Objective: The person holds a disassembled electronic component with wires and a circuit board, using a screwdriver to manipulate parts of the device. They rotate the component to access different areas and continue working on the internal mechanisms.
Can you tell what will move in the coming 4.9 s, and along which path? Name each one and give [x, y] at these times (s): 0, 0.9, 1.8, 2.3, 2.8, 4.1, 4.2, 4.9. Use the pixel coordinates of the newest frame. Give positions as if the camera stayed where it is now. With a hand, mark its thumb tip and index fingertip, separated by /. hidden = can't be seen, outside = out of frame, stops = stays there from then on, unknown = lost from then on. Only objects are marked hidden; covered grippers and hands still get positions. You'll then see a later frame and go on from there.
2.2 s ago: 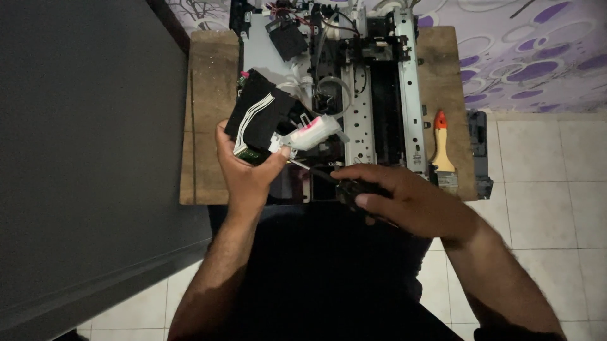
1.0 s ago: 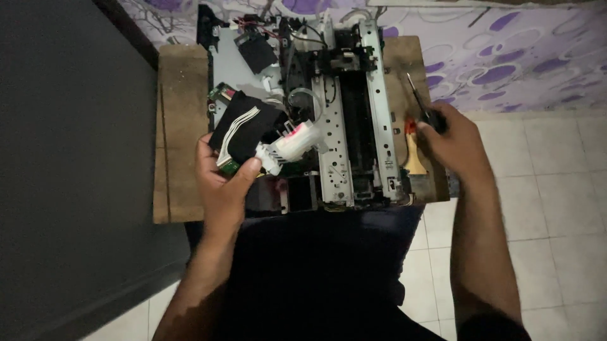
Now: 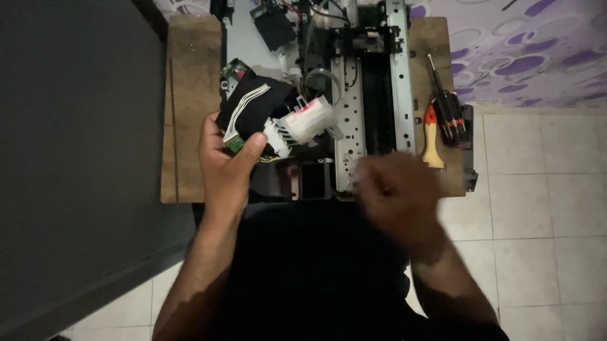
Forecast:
black printer ink assembly with white wires and circuit boards: [263, 114] [245, 109] [244, 108] [243, 109] [249, 110] [260, 112] stops
left hand: [267, 134]/[239, 114] [255, 131]/[228, 115] [254, 132]/[227, 115] [253, 132]/[225, 116] [256, 133]/[229, 117] [266, 141]/[243, 125] [268, 142]/[244, 127] [267, 140]/[244, 120]
right hand: [355, 168]/[354, 167] [294, 131]/[300, 154] [296, 132]/[303, 152] [297, 133]/[304, 152] [285, 147]/[288, 134] [280, 135]/[281, 128] [278, 134]/[278, 126] [284, 140]/[278, 126]

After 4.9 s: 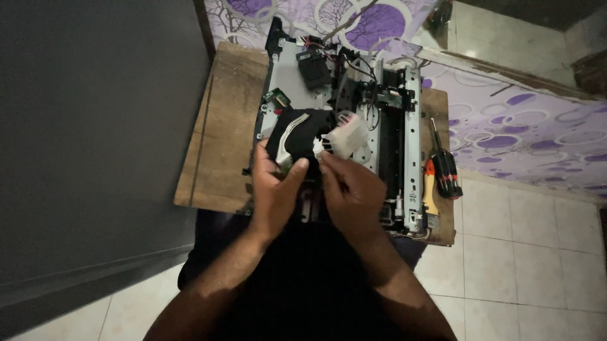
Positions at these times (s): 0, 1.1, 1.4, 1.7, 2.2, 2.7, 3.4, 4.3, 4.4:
black printer ink assembly with white wires and circuit boards: [303, 137] [295, 140] [304, 140] [306, 138] [306, 140] [307, 143] [310, 143] [317, 145] [318, 146]
black and red multi-bit screwdriver: [444, 168] [444, 168] [444, 168] [449, 160] [447, 155] [471, 200] [385, 228] [407, 211] [405, 215]
left hand: [310, 159]/[288, 139] [309, 166]/[278, 137] [316, 166]/[285, 137] [321, 168]/[284, 140] [321, 170]/[285, 139] [317, 170]/[288, 139] [322, 177]/[287, 138] [332, 185]/[296, 142] [331, 183]/[296, 140]
right hand: [323, 162]/[323, 148] [469, 173]/[468, 162] [463, 184]/[477, 170] [437, 167]/[468, 153] [431, 158]/[445, 144] [477, 213]/[472, 173] [384, 241]/[364, 209] [398, 232]/[388, 196] [395, 233]/[384, 191]

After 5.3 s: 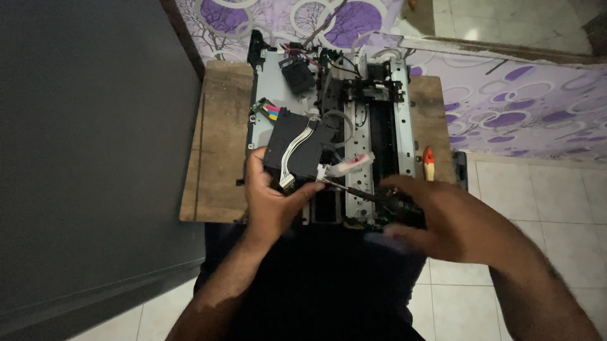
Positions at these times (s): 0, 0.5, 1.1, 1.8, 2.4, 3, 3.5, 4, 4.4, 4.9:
right hand: [390, 236]/[379, 186] [389, 214]/[379, 183] [387, 226]/[384, 181] [391, 228]/[396, 192] [388, 220]/[386, 194] [387, 213]/[374, 184] [390, 218]/[376, 185] [391, 215]/[380, 184] [389, 226]/[386, 188] [391, 229]/[386, 189]

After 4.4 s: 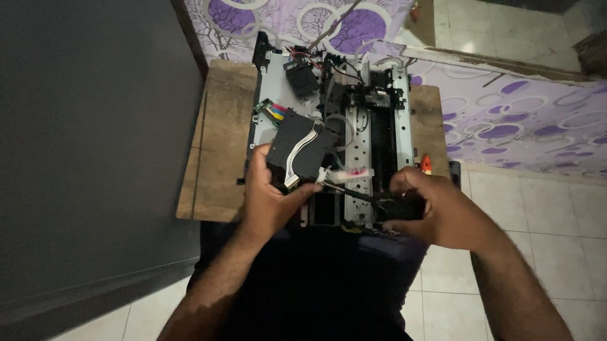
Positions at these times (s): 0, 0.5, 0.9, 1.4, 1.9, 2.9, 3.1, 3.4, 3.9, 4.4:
black and red multi-bit screwdriver: [393, 205] [392, 204] [389, 205] [386, 199] [388, 209] [387, 210] [384, 211] [385, 210] [389, 222] [385, 217]
right hand: [388, 230]/[385, 192] [389, 233]/[385, 193] [390, 211]/[374, 199] [391, 203]/[371, 192] [392, 209]/[376, 203] [383, 234]/[371, 198] [380, 222]/[362, 197] [391, 214]/[365, 197] [391, 242]/[359, 201] [383, 222]/[356, 196]

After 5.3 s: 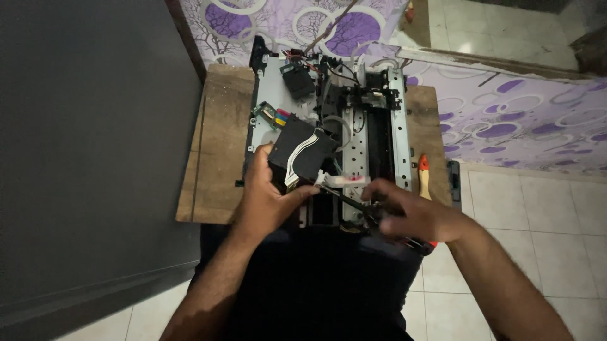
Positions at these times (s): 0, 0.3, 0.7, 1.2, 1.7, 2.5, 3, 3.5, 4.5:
black printer ink assembly with white wires and circuit boards: [303, 153] [301, 153] [304, 155] [301, 154] [302, 156] [293, 147] [286, 142] [289, 146] [293, 146]
black and red multi-bit screwdriver: [385, 219] [381, 214] [384, 220] [379, 216] [382, 224] [391, 228] [483, 186] [427, 131] [433, 130]
left hand: [328, 188]/[288, 148] [325, 187]/[287, 149] [324, 187]/[285, 150] [327, 190]/[289, 149] [328, 193]/[290, 150] [319, 181]/[281, 146] [264, 166]/[257, 145] [270, 159]/[265, 147] [271, 153]/[274, 145]
right hand: [377, 226]/[360, 202] [377, 226]/[359, 199] [377, 230]/[365, 193] [374, 229]/[355, 200] [386, 216]/[359, 203] [399, 216]/[367, 200] [472, 179]/[471, 167] [417, 129]/[429, 115] [442, 154]/[452, 142]

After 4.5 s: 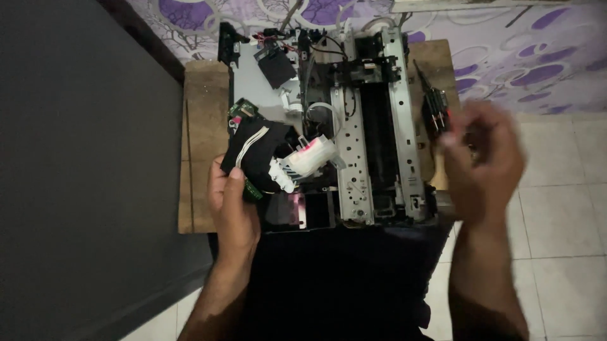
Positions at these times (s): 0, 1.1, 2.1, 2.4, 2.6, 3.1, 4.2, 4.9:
black printer ink assembly with white wires and circuit boards: [264, 155] [278, 164] [243, 169] [245, 170] [246, 167] [244, 167] [246, 174] [246, 177]
left hand: [238, 170]/[244, 157] [274, 188]/[244, 169] [215, 178]/[219, 149] [219, 185]/[227, 153] [219, 184]/[231, 152] [212, 183]/[231, 152] [210, 198]/[229, 166] [210, 200]/[217, 165]
right hand: [447, 139]/[458, 123] [301, 200]/[321, 151] [335, 182]/[318, 166] [291, 252]/[293, 213] [276, 240]/[284, 230] [271, 204]/[280, 213] [252, 248]/[251, 231] [269, 231]/[292, 214]

